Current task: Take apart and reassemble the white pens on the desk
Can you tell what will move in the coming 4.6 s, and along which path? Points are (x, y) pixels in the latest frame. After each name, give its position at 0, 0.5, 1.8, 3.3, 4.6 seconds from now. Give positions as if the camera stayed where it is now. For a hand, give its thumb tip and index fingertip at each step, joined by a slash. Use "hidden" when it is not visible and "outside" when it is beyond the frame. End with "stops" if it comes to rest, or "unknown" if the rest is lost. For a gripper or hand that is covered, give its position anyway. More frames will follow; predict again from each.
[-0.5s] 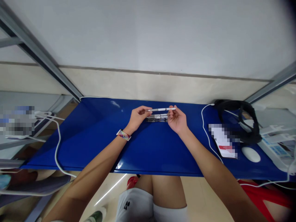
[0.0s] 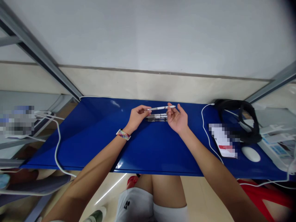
white pen: (161, 108) (160, 108) (158, 112) (158, 114) (156, 119)
bunch of white pens: (157, 117) (157, 117) (157, 117) (157, 120) (156, 125)
left hand: (152, 111)/(151, 109) (152, 111)/(151, 109) (148, 113)/(150, 112) (146, 106)/(151, 103) (145, 111)/(150, 111)
right hand: (175, 104)/(170, 103) (174, 105)/(170, 103) (168, 111)/(163, 112) (167, 110)/(164, 105) (166, 118)/(162, 113)

